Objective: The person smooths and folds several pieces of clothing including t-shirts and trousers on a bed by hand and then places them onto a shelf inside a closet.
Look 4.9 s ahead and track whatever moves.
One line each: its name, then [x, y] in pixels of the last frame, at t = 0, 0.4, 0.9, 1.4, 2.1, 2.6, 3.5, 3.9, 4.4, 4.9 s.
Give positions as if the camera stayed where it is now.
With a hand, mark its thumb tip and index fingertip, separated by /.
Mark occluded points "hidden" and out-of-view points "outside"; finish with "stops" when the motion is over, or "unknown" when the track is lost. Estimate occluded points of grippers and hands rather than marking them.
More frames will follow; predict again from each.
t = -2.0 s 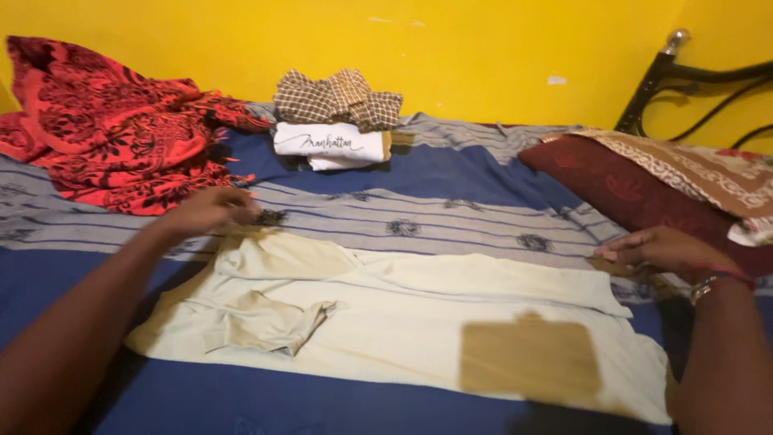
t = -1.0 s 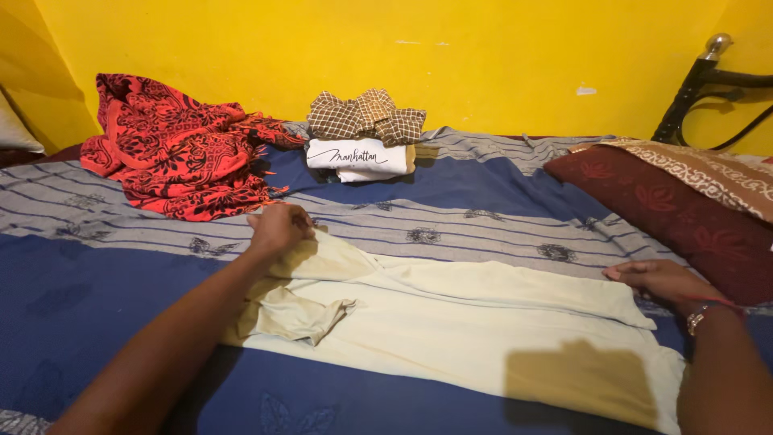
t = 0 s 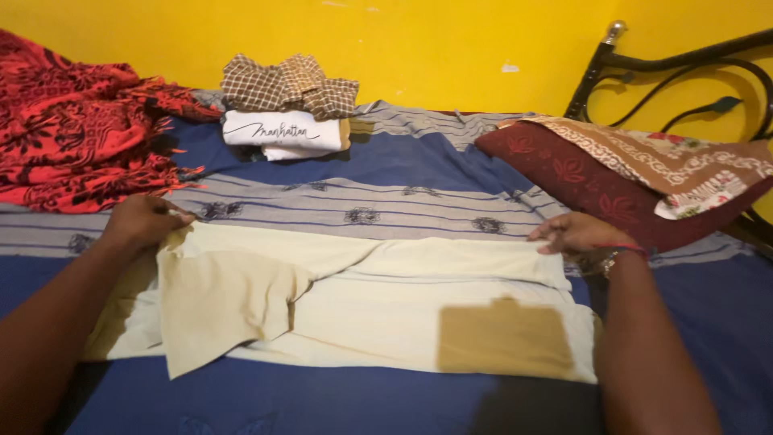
pale green t-shirt: [356, 302] [365, 302] [367, 301] [370, 301] [367, 301] [361, 302] [369, 302] [367, 297] [377, 299] [376, 297]
left hand: [193, 225]/[185, 221] [284, 264]/[288, 254] [283, 267]/[290, 247] [255, 238]/[265, 221] [213, 221]/[209, 207] [276, 307]/[249, 283] [210, 261]/[213, 268] [156, 324]/[223, 273] [209, 260]/[178, 272] [199, 255]/[201, 245]
right hand: [539, 253]/[534, 242] [525, 251]/[525, 241] [540, 284]/[534, 275] [519, 263]/[518, 256] [511, 259]/[513, 242] [452, 290]/[446, 262] [241, 317]/[225, 278] [242, 281]/[265, 286] [294, 244]/[288, 249] [285, 258]/[299, 208]

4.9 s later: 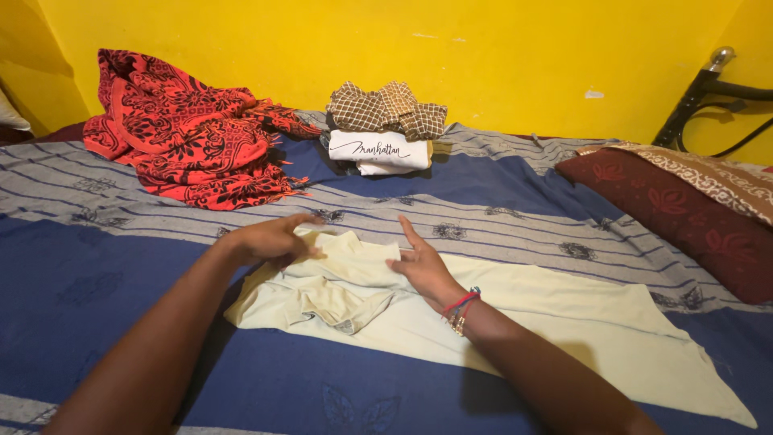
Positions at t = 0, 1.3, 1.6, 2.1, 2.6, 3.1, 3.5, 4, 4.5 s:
left hand: [315, 251]/[316, 242] [304, 259]/[324, 250] [304, 270]/[320, 261] [311, 270]/[318, 262] [290, 282]/[303, 260] [306, 272]/[306, 243] [310, 272]/[323, 271] [308, 209]/[320, 213] [294, 239]/[300, 247]
right hand: [388, 261]/[401, 216] [378, 308]/[364, 285] [373, 268]/[372, 262] [381, 263]/[378, 256] [370, 284]/[371, 272] [371, 268]/[375, 266] [369, 277]/[364, 257] [379, 260]/[375, 255] [373, 284]/[356, 273]

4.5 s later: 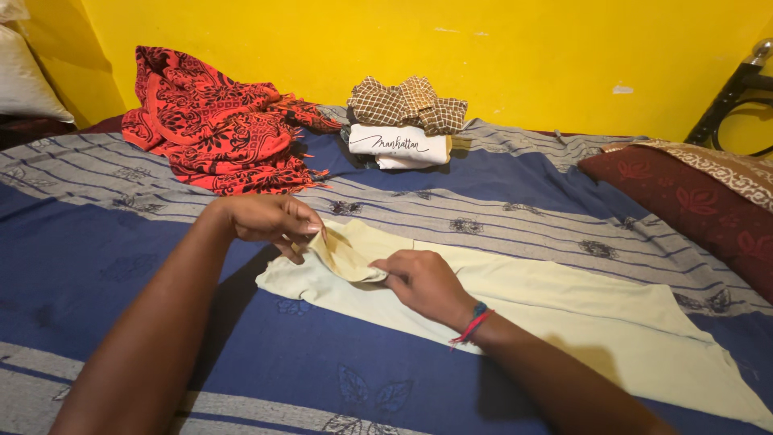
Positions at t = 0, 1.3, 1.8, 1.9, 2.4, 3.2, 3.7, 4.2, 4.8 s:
pale green t-shirt: [495, 309] [500, 310] [502, 310] [501, 310] [504, 309] [449, 293] [434, 285] [422, 286] [429, 284]
left hand: [315, 229]/[321, 238] [313, 249]/[328, 246] [308, 242]/[315, 242] [309, 240]/[313, 237] [344, 308]/[340, 304] [675, 339]/[645, 281] [637, 281]/[615, 263] [475, 213]/[527, 219] [463, 202]/[452, 220]
right hand: [391, 276]/[375, 264] [392, 292]/[375, 287] [407, 276]/[401, 267] [405, 282]/[394, 264] [365, 340]/[356, 314] [667, 308]/[697, 344] [652, 307]/[672, 264] [539, 231]/[561, 212] [528, 282]/[539, 244]

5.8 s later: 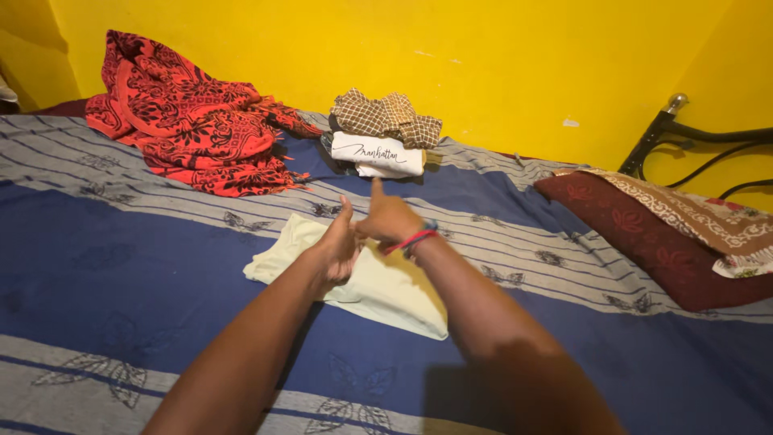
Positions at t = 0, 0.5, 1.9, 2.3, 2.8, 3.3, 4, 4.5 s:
pale green t-shirt: [368, 280] [378, 285] [311, 259] [315, 262] [319, 252] [389, 226] [365, 176] [527, 112]
left hand: [343, 193]/[388, 234] [381, 275]/[389, 240] [280, 213]/[278, 226] [308, 249]/[291, 253] [315, 250]/[304, 250] [334, 181]/[356, 207] [382, 148]/[385, 138] [342, 250]/[328, 228]
right hand: [363, 231]/[392, 172] [437, 259]/[454, 285] [279, 269]/[284, 234] [346, 236]/[370, 258] [337, 236]/[331, 230] [385, 204]/[375, 160] [420, 150]/[386, 135] [606, 121]/[555, 78]

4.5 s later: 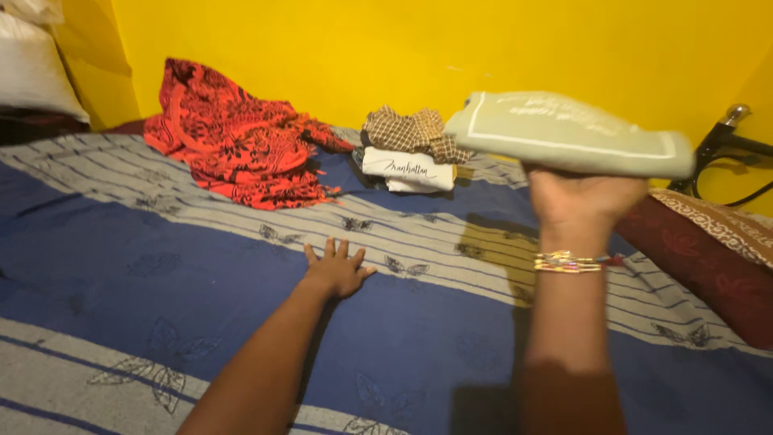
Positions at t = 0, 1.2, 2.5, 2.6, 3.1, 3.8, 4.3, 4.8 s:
pale green t-shirt: [568, 133] [411, 221] [411, 221] [411, 221] [411, 221] [414, 271] [427, 306] [428, 317]
brown checked shirt: [411, 132] [411, 132] [411, 132] [411, 132] [411, 132] [411, 132] [411, 132] [428, 92]
left hand: [373, 269]/[360, 247] [378, 272]/[367, 248] [366, 240]/[358, 219] [367, 241]/[358, 220] [368, 268]/[355, 243] [395, 256]/[363, 261] [378, 319]/[345, 317] [394, 113]/[389, 101]
right hand: [659, 142]/[599, 97] [438, 273]/[456, 258] [427, 281]/[447, 249] [427, 280]/[445, 251] [429, 269]/[445, 239] [461, 266]/[468, 268] [474, 250]/[478, 256] [450, 120]/[428, 102]

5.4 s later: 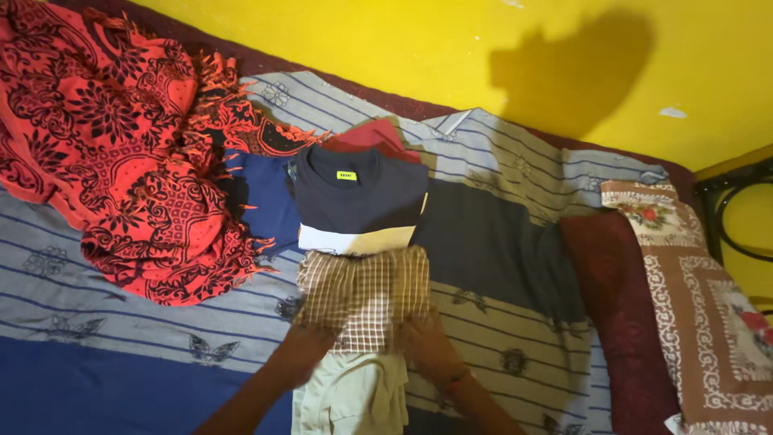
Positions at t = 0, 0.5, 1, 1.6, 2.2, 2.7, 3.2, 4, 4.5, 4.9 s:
pale green t-shirt: [350, 396] [350, 396] [350, 396] [350, 396] [351, 403] outside [440, 433] stops
brown checked shirt: [365, 300] [366, 310] [339, 334] [172, 434] [170, 425] [170, 425] [170, 425] [170, 425] [175, 422] outside
navy and white Manhattan t-shirt: [360, 202] [360, 202] [360, 202] [360, 202] [360, 202] [360, 202] [360, 202] [368, 308] [353, 354] [310, 368]
folded white garment: hidden hidden hidden hidden hidden hidden hidden [370, 232] [367, 274] [367, 274]
left hand: [323, 360]/[341, 336] [328, 290]/[335, 260] [300, 364]/[315, 315] [117, 426]/[130, 366] [328, 409]/[323, 368] outside [328, 398]/[312, 333] [316, 381]/[308, 348] [216, 395]/[225, 339] outside
right hand: [422, 337]/[416, 325] [395, 297]/[390, 261] [387, 339]/[375, 321] [232, 404]/[251, 350] [370, 414]/[386, 397] [430, 408]/[430, 365] [387, 315]/[382, 312] [370, 344]/[368, 339] [354, 391]/[364, 378] [309, 402]/[310, 391]

